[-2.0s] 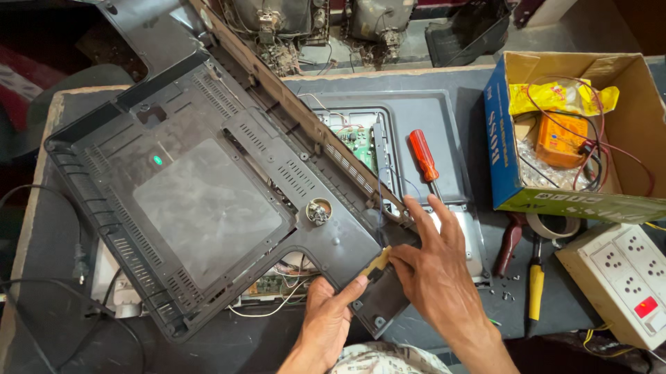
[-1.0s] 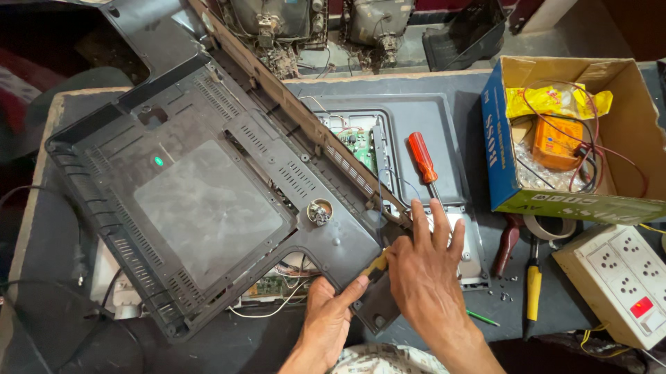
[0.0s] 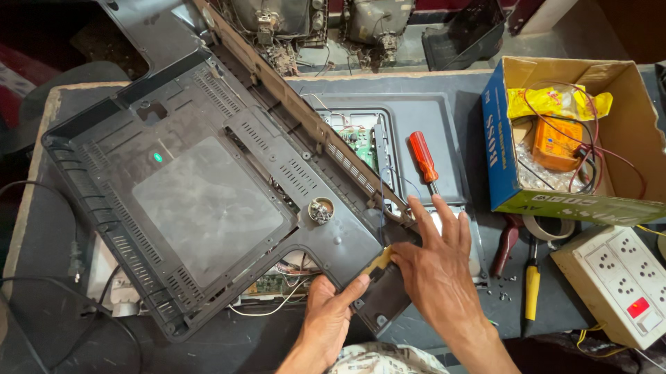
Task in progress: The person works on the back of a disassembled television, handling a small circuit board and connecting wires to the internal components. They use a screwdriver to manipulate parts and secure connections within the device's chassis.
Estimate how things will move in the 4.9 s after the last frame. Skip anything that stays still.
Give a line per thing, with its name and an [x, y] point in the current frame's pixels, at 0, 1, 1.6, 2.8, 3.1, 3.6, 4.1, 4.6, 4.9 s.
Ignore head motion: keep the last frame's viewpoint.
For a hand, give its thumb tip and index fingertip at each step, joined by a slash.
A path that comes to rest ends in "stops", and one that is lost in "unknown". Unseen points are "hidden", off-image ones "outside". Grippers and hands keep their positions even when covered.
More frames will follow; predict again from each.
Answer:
narrow yellow and black button circuit board: [375, 265] [375, 268] [374, 270] [369, 271] [370, 271] [370, 272] [369, 272] [368, 277] [363, 277]
left hand: [364, 280]/[367, 264] [366, 283]/[366, 267] [362, 286]/[361, 266] [354, 287]/[363, 265] [355, 287]/[364, 267] [356, 289]/[363, 265] [348, 284]/[359, 267] [353, 313]/[340, 260] [350, 312]/[314, 262]
right hand: [398, 260]/[396, 250] [473, 258]/[471, 251] [508, 267]/[505, 260] [507, 281]/[511, 271] [508, 280]/[510, 272] [507, 279]/[511, 270] [515, 272]/[517, 264] [414, 276]/[397, 252] [422, 274]/[391, 255]

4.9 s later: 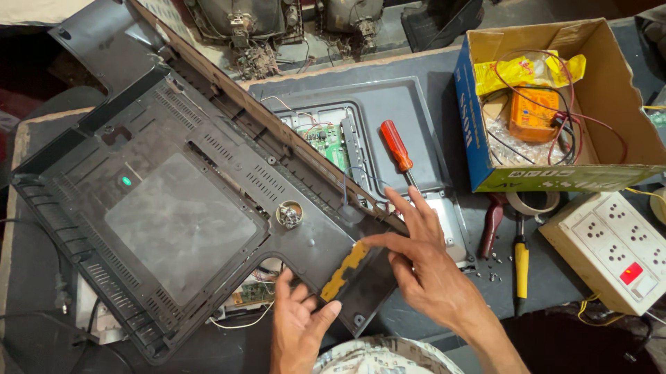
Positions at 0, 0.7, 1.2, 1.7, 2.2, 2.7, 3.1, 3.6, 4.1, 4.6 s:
narrow yellow and black button circuit board: [346, 270] [326, 264] [295, 260] [349, 275] [349, 273] [349, 272] [353, 267] stops
left hand: [337, 306]/[299, 260] [324, 299]/[312, 278] [294, 295]/[283, 271] [340, 305]/[329, 281] [341, 305]/[326, 280] [337, 308]/[327, 281] [334, 310]/[319, 272] [320, 317]/[340, 283] [320, 317]/[341, 284] [329, 312]/[343, 285]
right hand: [401, 262]/[368, 245] [403, 247]/[375, 228] [431, 238]/[424, 220] [428, 246]/[422, 227] [430, 247]/[426, 229] [428, 247]/[426, 225] [424, 250]/[428, 219] stops

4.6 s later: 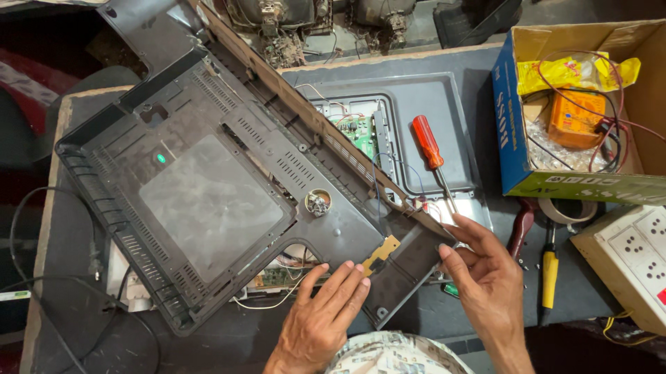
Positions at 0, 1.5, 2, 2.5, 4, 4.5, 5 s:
dark gray plastic TV back cover: [219, 172] [221, 171] [221, 171] [215, 171] [212, 172] [177, 131] [142, 85]
narrow yellow and black button circuit board: [375, 260] [375, 261] [359, 272] [359, 272] [373, 239] [332, 135] hidden
small round metal cap holding screws: [318, 203] [318, 203] [318, 203] hidden [516, 270] [529, 262] hidden
left hand: [345, 305]/[361, 279] [333, 297]/[349, 270] [327, 290]/[337, 267] [313, 292]/[322, 272] [347, 282]/[368, 252] [287, 198]/[301, 142] [182, 9]/[206, 40]
right hand: [444, 252]/[455, 219] [445, 249]/[457, 216] [339, 234]/[335, 183] [341, 210]/[322, 184] [509, 281]/[528, 250] [504, 241]/[537, 215] [403, 118]/outside

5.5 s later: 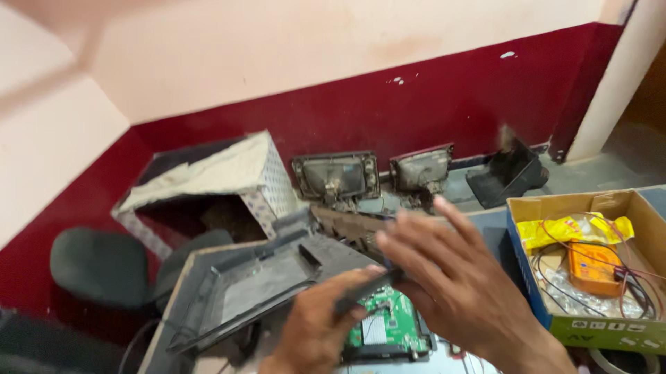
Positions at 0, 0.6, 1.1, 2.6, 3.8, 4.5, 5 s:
dark gray plastic TV back cover: [286, 275] [300, 320] [299, 316] stops
left hand: [360, 311]/[368, 271] outside outside outside outside outside/[436, 372] outside/[397, 357]
right hand: [399, 288]/[387, 236] outside outside outside/[444, 371] outside outside outside

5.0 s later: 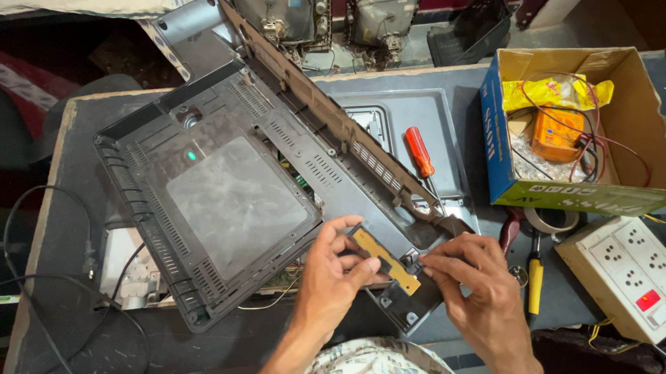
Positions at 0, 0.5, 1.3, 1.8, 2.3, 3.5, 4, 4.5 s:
narrow yellow and black button circuit board: [385, 259] [386, 268] [381, 272] [387, 271] [478, 213] [441, 236] [438, 243] [398, 267]
left hand: [376, 263]/[363, 219] [368, 268]/[354, 250] [352, 290]/[348, 300] [358, 288]/[355, 299] [332, 264]/[325, 254] [322, 269]/[316, 256] [352, 281]/[341, 250] [368, 288]/[364, 267]
right hand: [429, 272]/[425, 256] [431, 283]/[424, 265] [440, 276]/[435, 251] [420, 268]/[416, 238] [521, 228]/[529, 215] [494, 236]/[495, 229] [489, 244]/[488, 237] [438, 269]/[443, 231]

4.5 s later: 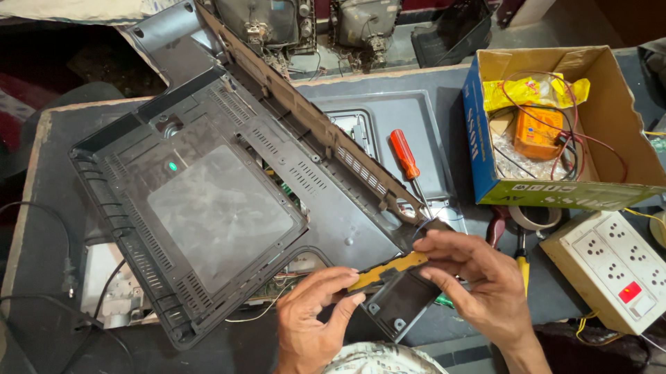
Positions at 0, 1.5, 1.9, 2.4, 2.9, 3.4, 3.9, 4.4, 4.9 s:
narrow yellow and black button circuit board: [388, 272] [483, 212] [451, 226] [462, 224] [439, 225] stops
left hand: [359, 294]/[354, 274] [335, 277]/[332, 256] [344, 276]/[342, 256] [340, 275]/[338, 255] [340, 275]/[339, 257] [341, 277]/[341, 260] [340, 276]/[341, 260] [337, 274]/[337, 259] [319, 270]/[317, 257]
right hand: [428, 273]/[431, 235] [492, 244]/[489, 237] [465, 251]/[458, 245] [472, 253]/[468, 246] [452, 255]/[450, 248] [451, 256]/[449, 249] [451, 257]/[450, 252] [453, 258]/[451, 253] [465, 258]/[460, 253]

